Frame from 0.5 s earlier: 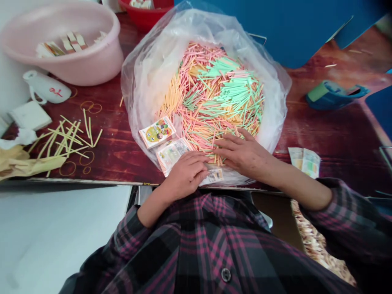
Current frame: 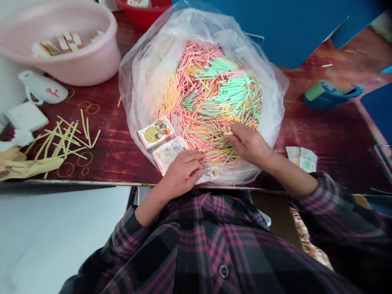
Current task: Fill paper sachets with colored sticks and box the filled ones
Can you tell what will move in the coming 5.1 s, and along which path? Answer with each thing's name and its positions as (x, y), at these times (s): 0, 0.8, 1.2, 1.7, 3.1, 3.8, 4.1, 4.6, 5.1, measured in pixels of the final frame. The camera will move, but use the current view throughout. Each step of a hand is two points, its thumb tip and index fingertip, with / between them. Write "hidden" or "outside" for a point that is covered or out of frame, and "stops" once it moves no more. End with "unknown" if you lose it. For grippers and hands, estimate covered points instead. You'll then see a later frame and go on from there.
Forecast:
printed paper sachet: (207, 174) (217, 176) (218, 177) (228, 158) (226, 139) (225, 139) (226, 140) (222, 129) (225, 129)
bunch of colored sticks: (230, 134) (227, 127) (226, 124) (229, 131) (268, 112) (255, 125) (243, 130) (217, 133) hidden
left hand: (205, 170)/(202, 174) (216, 175)/(214, 179) (216, 174)/(212, 179) (224, 153)/(222, 159) (218, 136)/(217, 139) (216, 135)/(217, 138) (216, 134)/(217, 139) (207, 129)/(209, 133) (215, 133)/(211, 126)
right hand: (225, 137)/(224, 139) (221, 145)/(217, 146) (222, 129)/(222, 133) (218, 137)/(217, 142) (276, 106)/(261, 107) (251, 126)/(243, 125) (245, 124)/(234, 125) (241, 125)/(238, 108) (226, 129)/(230, 111)

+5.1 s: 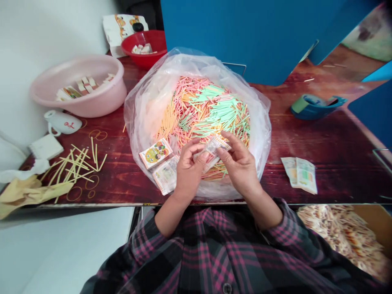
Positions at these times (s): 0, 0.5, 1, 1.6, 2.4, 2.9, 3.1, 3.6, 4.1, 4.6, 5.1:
printed paper sachet: (211, 152) (215, 153) (299, 167) (288, 170) stops
printed paper sachet: (167, 175) (167, 175) (167, 175) (181, 169) (174, 167) (184, 156) (194, 157) (180, 168) (179, 163) (182, 164) (186, 161)
left hand: (208, 152)/(204, 146) (220, 163)/(215, 153) (173, 170)/(173, 169) (180, 168)/(183, 170) (169, 162)/(169, 170) (178, 157)/(178, 156) (192, 158)/(190, 166) (178, 168)/(178, 173) (177, 160)/(178, 165) (184, 168)/(185, 169) (182, 159)/(186, 157)
right hand: (217, 148)/(219, 131) (216, 158)/(215, 164) (292, 162)/(293, 154) (189, 160)/(199, 174) (178, 168)/(186, 173) (197, 153)/(195, 138) (198, 152)/(210, 164) (205, 173)/(197, 164) (207, 166)/(207, 166) (209, 151)/(219, 157) (214, 146)/(217, 153)

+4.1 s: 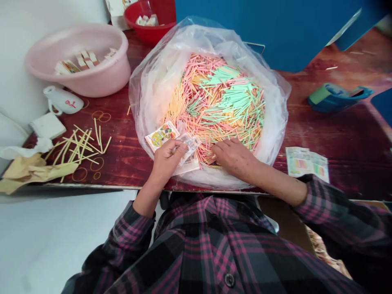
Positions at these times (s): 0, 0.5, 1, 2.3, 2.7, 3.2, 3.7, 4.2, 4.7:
printed paper sachet: (187, 148) (190, 149) (195, 147) (220, 145) (223, 153) (225, 151) (228, 148) (228, 147) (224, 138)
bunch of colored sticks: hidden (224, 134) (229, 129) (241, 129) (274, 119) (253, 134) (250, 137) (232, 145) hidden
left hand: (185, 146)/(184, 151) (191, 154)/(192, 156) (191, 144)/(194, 143) (217, 145)/(214, 149) (219, 149)/(217, 150) (221, 146)/(218, 150) (226, 147)/(223, 151) (222, 142)/(218, 147) (223, 145)/(214, 138)
right hand: (215, 154)/(214, 154) (219, 138)/(229, 145) (225, 133)/(226, 141) (234, 127)/(226, 131) (285, 102)/(273, 107) (249, 132)/(238, 134) (248, 132)/(237, 135) (242, 134)/(235, 117) (223, 140)/(224, 149)

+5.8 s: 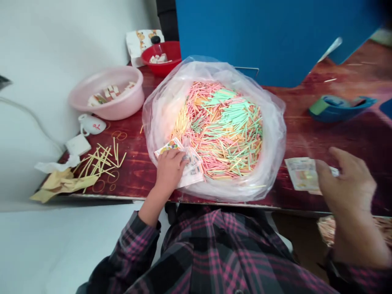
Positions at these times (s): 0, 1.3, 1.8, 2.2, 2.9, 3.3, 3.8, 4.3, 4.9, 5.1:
printed paper sachet: (182, 153) (217, 171) (218, 168) (195, 161) (215, 173) (227, 175) (215, 159) (223, 162) stops
bunch of colored sticks: hidden hidden hidden hidden (226, 153) (222, 157) (229, 148) (256, 134) (238, 152) (228, 161)
left hand: (186, 159)/(187, 156) (217, 166)/(209, 150) (215, 168)/(212, 171) (194, 160)/(195, 163) (211, 171)/(212, 172) (223, 172)/(227, 177) (211, 160)/(212, 159) (219, 162)/(218, 162) (220, 160)/(219, 157) (222, 160)/(223, 159)
right hand: (317, 160)/(322, 148) (224, 164)/(222, 158) (220, 160)/(224, 173) (221, 169)/(218, 169) (222, 156)/(227, 164) (220, 164)/(223, 169) (225, 149)/(226, 154) (259, 128)/(244, 128) (234, 152)/(226, 152) (231, 155)/(230, 135)

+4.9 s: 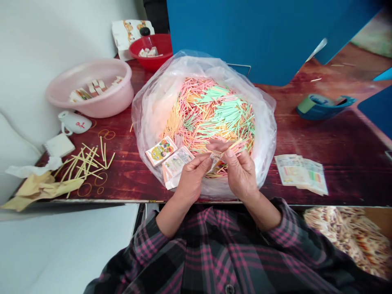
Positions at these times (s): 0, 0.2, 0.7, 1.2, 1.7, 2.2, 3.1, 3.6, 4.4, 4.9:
printed paper sachet: (215, 163) (216, 162) (218, 151) (223, 152) (295, 160) (293, 170) stops
printed paper sachet: (176, 166) (176, 166) (176, 166) (176, 166) (176, 166) (183, 161) (205, 149) (214, 157) (196, 159) (192, 157)
bunch of colored sticks: (231, 151) (221, 160) hidden hidden hidden hidden hidden hidden hidden hidden
left hand: (213, 159)/(213, 156) (215, 159)/(216, 158) (213, 158)/(213, 147) (221, 161)/(216, 159) (180, 165)/(181, 161) (179, 165)/(178, 159) (199, 151)/(189, 130) (210, 156)/(208, 158) (193, 157)/(192, 157) (188, 157)/(187, 155)
right hand: (227, 151)/(219, 152) (224, 154)/(223, 134) (217, 153)/(213, 152) (220, 152)/(221, 153) (294, 159)/(292, 162) (254, 155)/(249, 151) (211, 147)/(211, 146) (217, 148)/(228, 161) (229, 163)/(231, 159) (229, 150)/(235, 157)

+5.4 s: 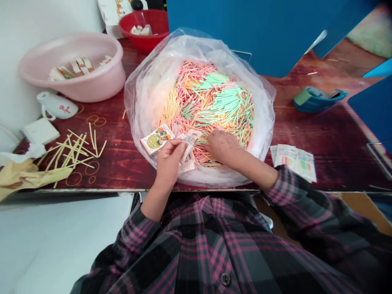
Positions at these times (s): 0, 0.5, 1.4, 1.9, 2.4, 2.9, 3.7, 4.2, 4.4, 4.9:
printed paper sachet: (189, 144) (197, 153) (220, 159) (204, 138) (212, 145) (216, 146) (219, 145) (218, 146) (215, 145) (214, 142)
bunch of colored sticks: (223, 133) (215, 132) (227, 130) (229, 132) (257, 120) (258, 122) (245, 131) (244, 133) (243, 134) (248, 137)
left hand: (186, 143)/(182, 144) (194, 150)/(193, 152) (216, 153)/(216, 158) (204, 138)/(196, 138) (209, 143)/(204, 142) (216, 143)/(208, 143) (218, 142)/(211, 144) (216, 141)/(210, 144) (214, 139)/(208, 143) (212, 140)/(206, 143)
right hand: (206, 144)/(210, 142) (213, 138)/(212, 142) (222, 138)/(218, 124) (222, 135)/(220, 140) (246, 108)/(239, 123) (293, 92)/(251, 118) (254, 109)/(228, 122) (256, 114)/(232, 119) (259, 115)/(235, 119) (262, 122)/(238, 127)

